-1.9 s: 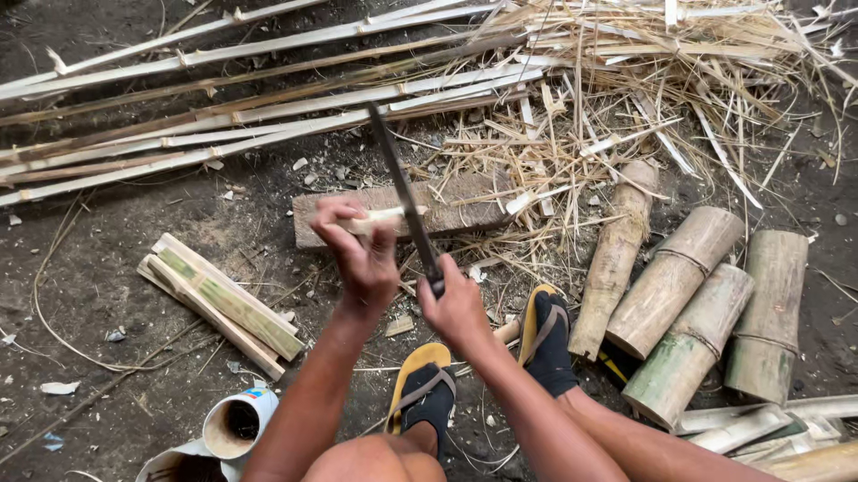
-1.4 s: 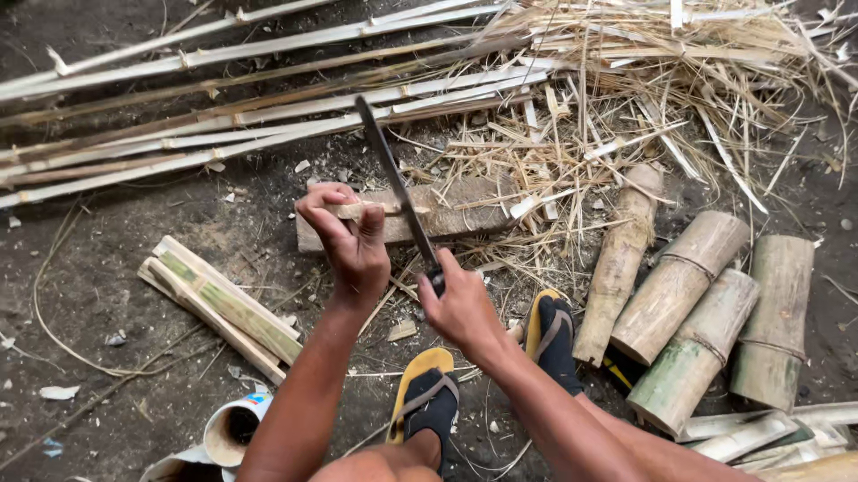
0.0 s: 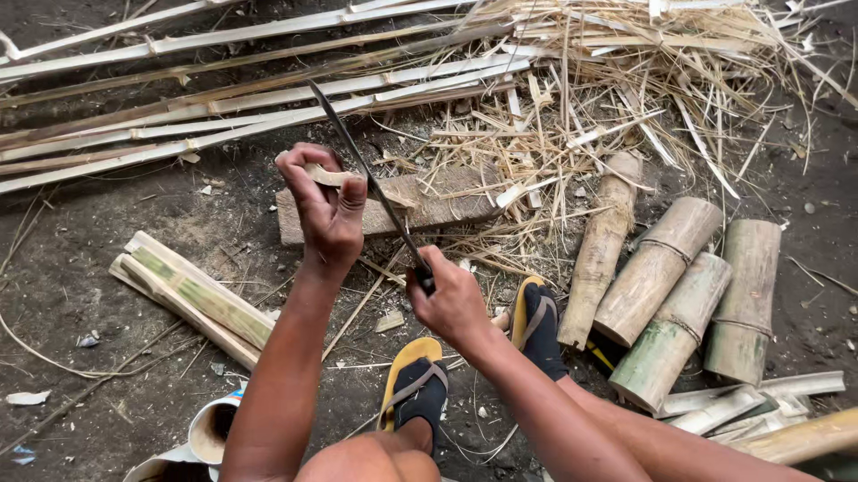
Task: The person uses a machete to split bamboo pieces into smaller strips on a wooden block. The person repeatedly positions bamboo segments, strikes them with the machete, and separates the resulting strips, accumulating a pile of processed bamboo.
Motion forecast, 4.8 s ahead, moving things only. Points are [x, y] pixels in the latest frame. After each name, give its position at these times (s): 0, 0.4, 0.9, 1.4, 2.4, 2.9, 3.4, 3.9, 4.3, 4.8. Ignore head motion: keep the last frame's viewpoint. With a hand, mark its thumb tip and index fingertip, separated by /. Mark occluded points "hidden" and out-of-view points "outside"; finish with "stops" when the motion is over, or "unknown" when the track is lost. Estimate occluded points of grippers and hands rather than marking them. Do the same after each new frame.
machete: [373, 185] [381, 199] [389, 203] [478, 233] [408, 227] [435, 234] [398, 239] [437, 227] [443, 234] [379, 262]
flat split bamboo slat: [351, 185] [346, 190] [354, 190] [403, 263] [375, 211] [361, 216] [376, 227] [365, 212] [361, 210] [405, 259]
left hand: [354, 180]/[323, 167] [345, 184]/[321, 179] [348, 173]/[321, 174] [350, 214]/[385, 235] [299, 194]/[316, 196] [287, 199]/[292, 196] [321, 222]/[320, 225] [298, 201]/[303, 204] [308, 193]/[307, 195] [394, 281]/[388, 282]
right hand: [415, 278]/[422, 268] [425, 277]/[430, 271] [424, 282]/[434, 275] [474, 264]/[485, 260] [419, 288]/[419, 244] [451, 275]/[450, 243] [431, 300]/[426, 258] [444, 278]/[444, 242] [450, 280]/[455, 253] [464, 323]/[438, 275]

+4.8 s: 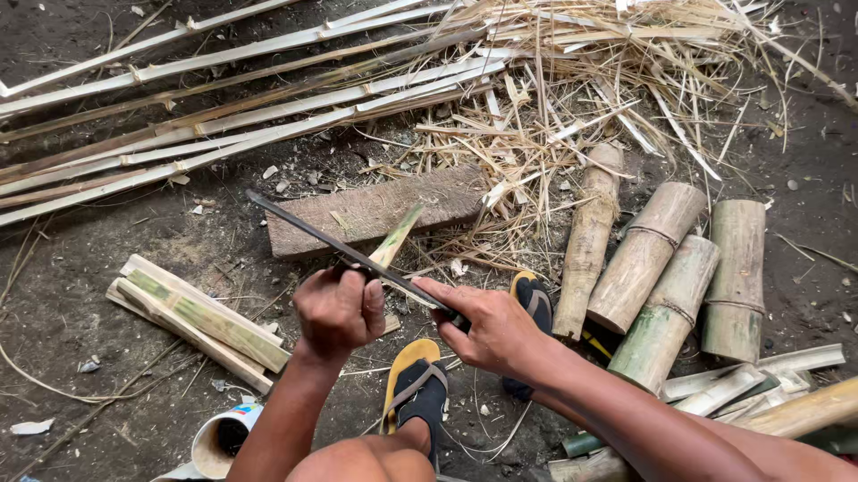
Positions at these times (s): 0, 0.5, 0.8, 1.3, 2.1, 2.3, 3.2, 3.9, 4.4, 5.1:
machete: [357, 260] [388, 279] [405, 235] [412, 253] [424, 217] [365, 234] [432, 234] [361, 205] [399, 211] [369, 194]
flat split bamboo slat: [381, 254] [380, 252] [362, 249] [358, 257] [352, 241] [357, 231] [357, 225] [352, 205] [344, 207] [339, 196]
left hand: [369, 276]/[366, 278] [354, 264]/[349, 272] [336, 262]/[335, 274] [310, 275]/[312, 292] [290, 243]/[298, 267] [296, 235]/[302, 260] [331, 220]/[326, 210] [308, 199]/[297, 201] [305, 201]/[293, 204] [319, 187]/[299, 193]
right hand: [443, 314]/[415, 269] [437, 321]/[416, 274] [440, 288]/[424, 249] [445, 302]/[427, 270] [448, 262]/[444, 231] [433, 287]/[416, 253] [450, 287]/[458, 268] [391, 300]/[384, 244] [415, 266]/[413, 225] [425, 286]/[416, 247]

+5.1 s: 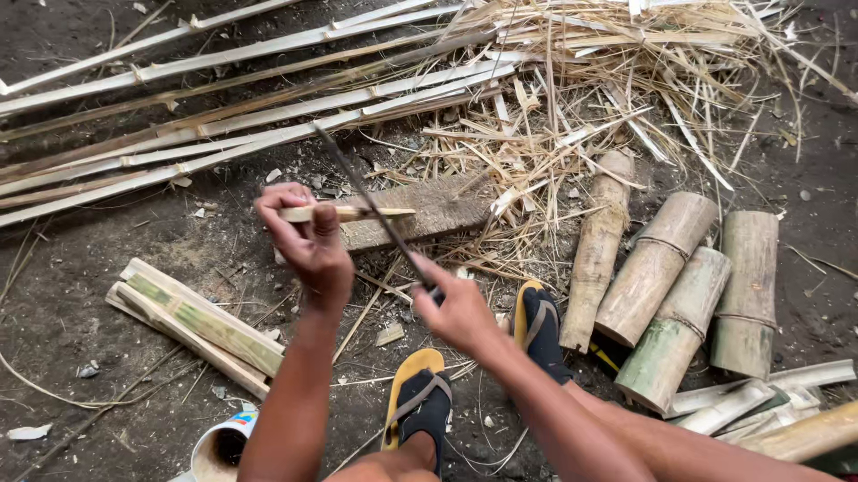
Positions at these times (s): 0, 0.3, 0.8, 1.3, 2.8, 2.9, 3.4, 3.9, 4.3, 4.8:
machete: [378, 214] [428, 232] [410, 222] [418, 232] [391, 276] [391, 276] [391, 276] [391, 276] [478, 230] [470, 215]
flat split bamboo slat: [346, 213] [345, 217] [326, 208] [323, 202] hidden hidden hidden [218, 288] stops
thick tan bamboo tube: [657, 266] [657, 266] [657, 266] [657, 266] [597, 238] [582, 230] [627, 233] [662, 180] [542, 135] [417, 230]
left hand: [325, 202]/[305, 207] [311, 204]/[295, 209] [274, 187]/[264, 193] [349, 194]/[307, 180] [526, 306]/[535, 279] [527, 306]/[536, 283] [560, 296]/[565, 285] [564, 138]/[542, 120] [444, 146]/[391, 100] [368, 200]/[265, 137]
right hand: [429, 297]/[421, 257] [445, 275]/[443, 246] [432, 269]/[429, 237] [446, 290]/[455, 254] [548, 275]/[586, 270] [531, 288]/[581, 284] [555, 274]/[607, 281] [552, 271]/[592, 239] [472, 292]/[495, 275] [474, 303]/[474, 282]

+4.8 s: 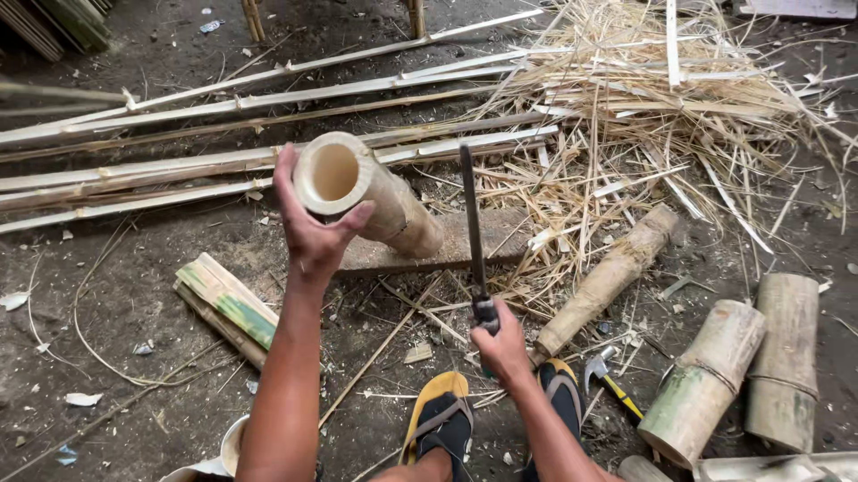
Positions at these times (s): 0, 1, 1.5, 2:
machete: [475, 238] [440, 173] [433, 183] [479, 157]
thick tan bamboo tube: [373, 198] [416, 207] [410, 217] [409, 225]
left hand: [377, 208]/[301, 149] [422, 232]/[377, 145] [420, 245]/[360, 162] [421, 250]/[361, 168]
right hand: [476, 330]/[479, 310] [453, 271]/[463, 261] [457, 286]/[467, 281] [468, 263]/[493, 238]

